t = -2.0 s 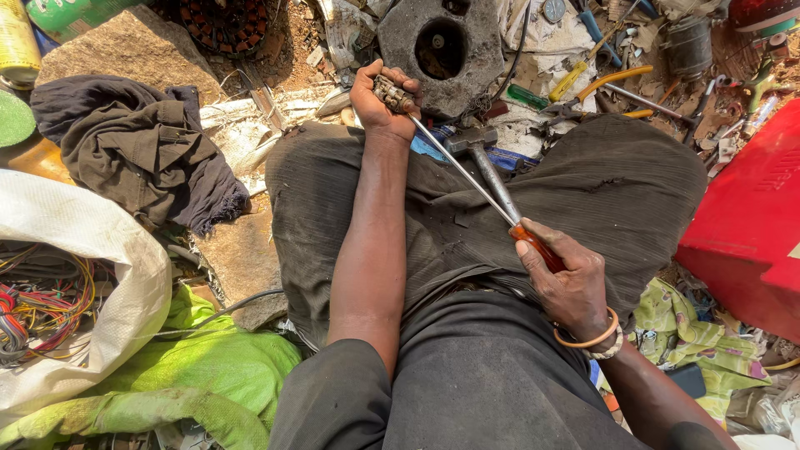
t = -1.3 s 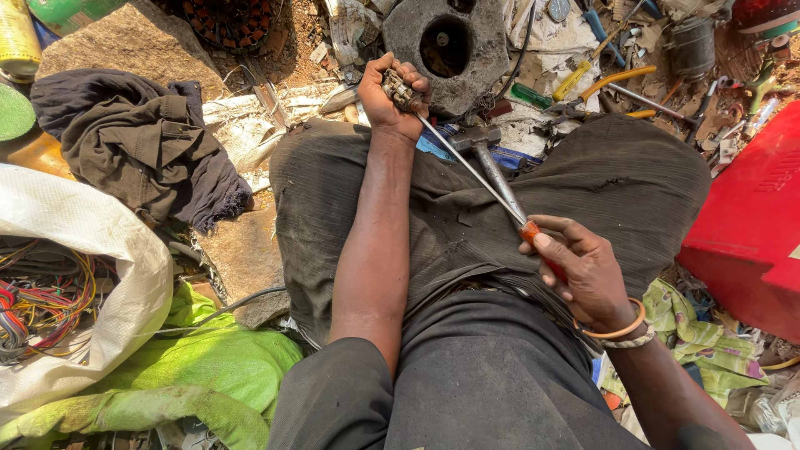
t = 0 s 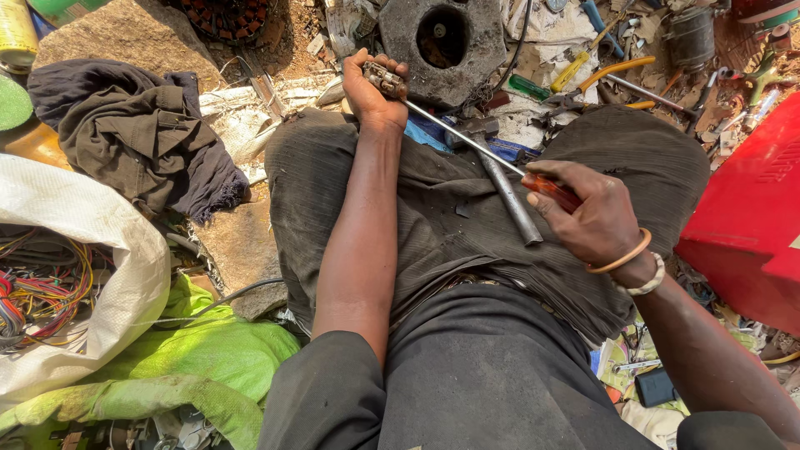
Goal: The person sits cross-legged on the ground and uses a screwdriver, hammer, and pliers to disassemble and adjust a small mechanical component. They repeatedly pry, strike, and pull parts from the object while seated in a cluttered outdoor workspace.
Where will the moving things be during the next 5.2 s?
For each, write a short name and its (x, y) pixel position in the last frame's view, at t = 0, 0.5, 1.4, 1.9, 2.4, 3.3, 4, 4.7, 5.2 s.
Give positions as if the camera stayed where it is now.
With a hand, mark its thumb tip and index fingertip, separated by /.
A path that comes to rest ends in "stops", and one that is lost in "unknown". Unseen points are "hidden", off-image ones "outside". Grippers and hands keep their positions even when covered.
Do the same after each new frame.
red-handled screwdriver: (500, 160) (561, 49) (522, 4) outside outside outside (458, 24) (452, 76) (460, 74)
small metal mechanical component: (384, 79) (396, 77) (394, 70) (395, 70) (397, 69) (394, 68) (407, 65) (416, 66) (402, 54)
left hand: (363, 50)/(369, 63) (374, 60)/(386, 58) (367, 64)/(389, 58) (363, 66)/(388, 59) (366, 64)/(390, 59) (366, 66)/(388, 58) (379, 52)/(403, 58) (383, 46)/(390, 61) (431, 44)/(392, 41)
right hand: (531, 201)/(534, 168) (569, 41)/(605, 8) (464, 33)/(479, 11) (448, 31)/outside (450, 27)/outside (461, 24)/outside (430, 37)/(445, 58) (426, 75)/(425, 85) (437, 67)/(439, 76)

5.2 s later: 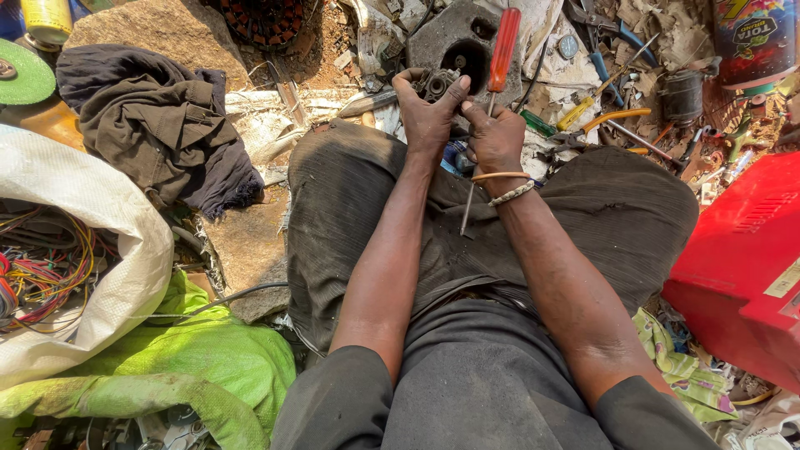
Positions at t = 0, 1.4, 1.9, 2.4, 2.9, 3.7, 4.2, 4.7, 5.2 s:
red-handled screwdriver: (489, 112) (179, 304) (542, 151) hidden hidden (518, 146) (543, 143) (583, 137) (583, 137)
small metal mechanical component: (436, 85) (439, 91) (444, 100) (431, 100) (430, 117) (431, 122) (439, 97) (439, 101) (458, 101)
small black piece: hidden hidden hidden (480, 108) (500, 110) (484, 119) (470, 128) hidden hidden
left hand: (465, 80)/(426, 71) (449, 81)/(422, 82) (430, 81)/(441, 81) (442, 91)/(424, 88) (422, 93)/(416, 101) (421, 95)/(421, 100) (430, 95)/(421, 81) (413, 99)/(424, 81) (454, 106)/(445, 82)
right hand: (468, 102)/(468, 111) (244, 278)/(245, 256) (527, 154)/(549, 143) (465, 123)/(491, 85) (477, 119)/(506, 96) (504, 179)/(496, 172) (470, 133)/(485, 121) (540, 148)/(536, 148) (489, 206)/(509, 192)

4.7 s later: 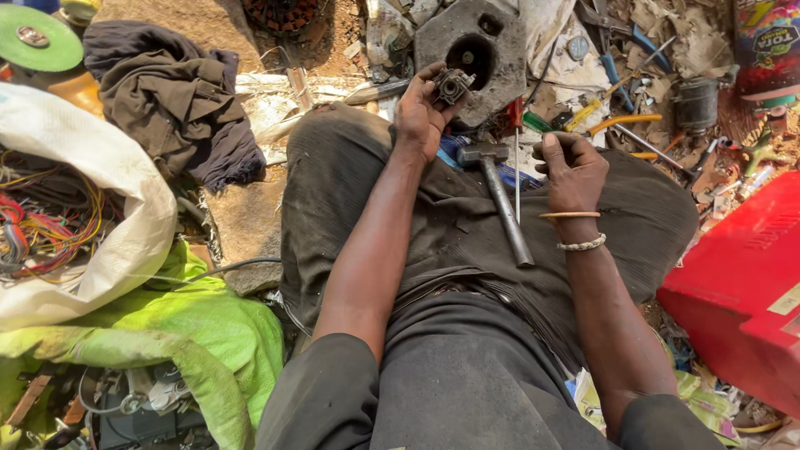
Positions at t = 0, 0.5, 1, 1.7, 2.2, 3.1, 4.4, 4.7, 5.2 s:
steel hammer with pipe handle: (500, 195) (503, 198) (520, 184) (586, 144) (576, 161) (520, 131) (523, 130) (508, 133) (512, 121)
small metal mechanical component: (451, 86) (469, 86) (469, 91) (467, 89) (472, 100) (478, 113) (478, 107) (472, 110) (473, 100)
left hand: (426, 83)/(438, 66) (464, 90)/(457, 67) (473, 109)/(466, 77) (469, 105)/(462, 74) (483, 117)/(481, 86) (480, 119)/(474, 96) stops
right hand: (545, 134)/(542, 134) (495, 196)/(517, 184) (525, 203)/(541, 193) (584, 144)/(600, 156) (578, 170)/(590, 171) (513, 164)/(522, 178) (522, 173)/(531, 187) (504, 152)/(518, 170) (508, 152)/(521, 178)

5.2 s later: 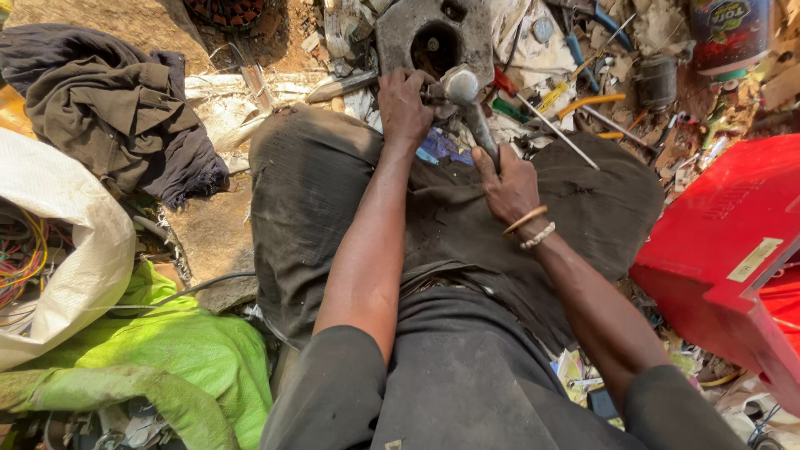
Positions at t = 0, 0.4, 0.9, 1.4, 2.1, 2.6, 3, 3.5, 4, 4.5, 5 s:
red-handled screwdriver: (539, 115) (539, 115) (539, 115) (539, 115) (539, 115) (539, 115) (539, 115) (545, 116) (686, 89) (582, 188) (603, 176)
steel hammer with pipe handle: (474, 117) (467, 140) (479, 127) (477, 121) (535, 118) (499, 126) (490, 154) (461, 188) stops
small metal mechanical component: (432, 94) (431, 110) (436, 98) (436, 95) (438, 104) (438, 102) (435, 95) (425, 71) (416, 95) (405, 103) (402, 103)
left hand: (441, 114)/(431, 92) (439, 114)/(432, 91) (437, 112)/(432, 91) (440, 118)/(431, 93) (442, 116)/(432, 93) (435, 118)/(429, 94) (440, 114)/(428, 91) (427, 80)/(424, 65) (401, 74)/(418, 74) (394, 71)/(409, 84) (387, 74)/(403, 87)
right hand: (472, 149)/(488, 173) (474, 153)/(492, 168) (475, 153)/(492, 177) (476, 151)/(494, 178) (518, 165)/(516, 173) (482, 157)/(487, 173) (492, 176)/(482, 203) (520, 134)/(544, 112) (631, 136)/(585, 122) (503, 200)/(494, 185) (532, 219)/(543, 187)

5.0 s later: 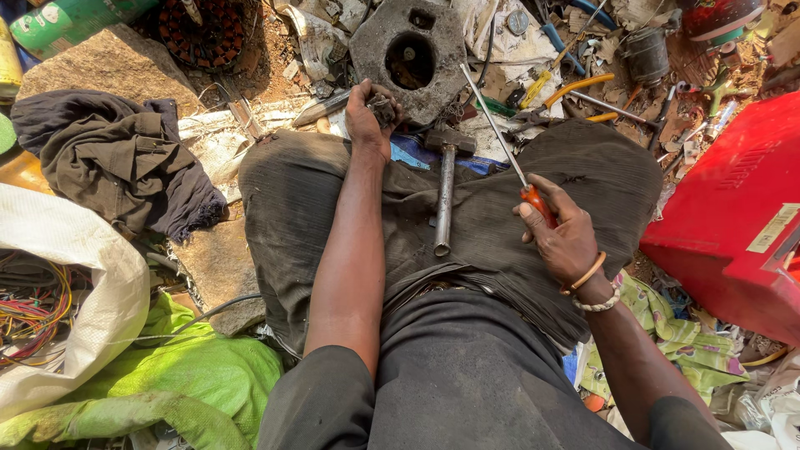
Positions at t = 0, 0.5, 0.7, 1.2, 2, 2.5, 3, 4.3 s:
red-handled screwdriver: (514, 162) (376, 181) (355, 178) (352, 173) (348, 167) (338, 171) (342, 176) (430, 156)
left hand: (363, 83)/(380, 94) (355, 81)/(381, 95) (354, 81)/(381, 98) (353, 83)/(379, 97) (355, 84)/(379, 97) (354, 84)/(378, 97) (354, 84)/(379, 97) (361, 84)/(389, 107)
right hand: (519, 207)/(527, 173) (505, 230)/(512, 201) (498, 231)/(504, 202) (494, 232)/(501, 203) (492, 233)/(498, 204) (492, 232)/(498, 203) (491, 232)/(497, 203) (520, 216)/(501, 212)

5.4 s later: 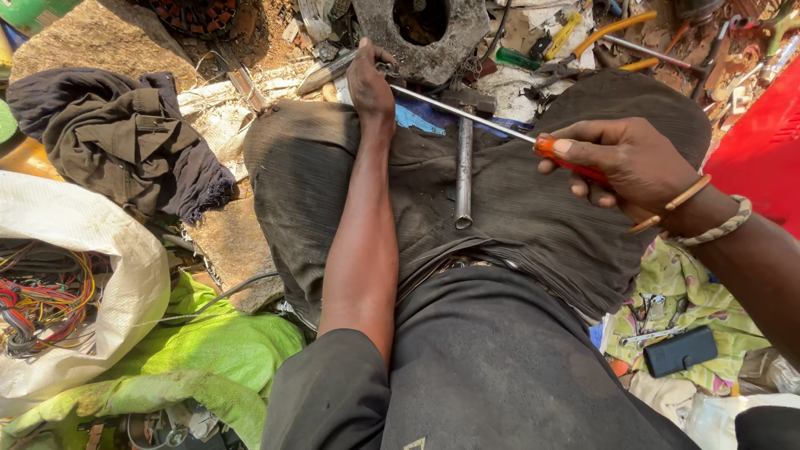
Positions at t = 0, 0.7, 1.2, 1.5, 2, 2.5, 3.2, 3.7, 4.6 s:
red-handled screwdriver: (510, 131) (531, 112) (532, 97) (530, 89) (551, 18) (534, 6) outside outside outside
small metal mechanical component: (385, 70) (394, 75) (394, 81) (396, 79) (416, 81) stops
left hand: (361, 48)/(390, 73) (369, 51)/(394, 68) (371, 54)/(395, 70) (374, 55)/(396, 69) (399, 57)/(413, 70) (401, 56)/(417, 68) (404, 56)/(420, 65) stops
right hand: (560, 153)/(542, 147) (594, 130)/(605, 113) (596, 103)/(622, 85) (595, 102)/(619, 81) (505, 24)/(523, 15) (478, 25)/outside (479, 31)/outside (475, 27)/outside (472, 25)/outside

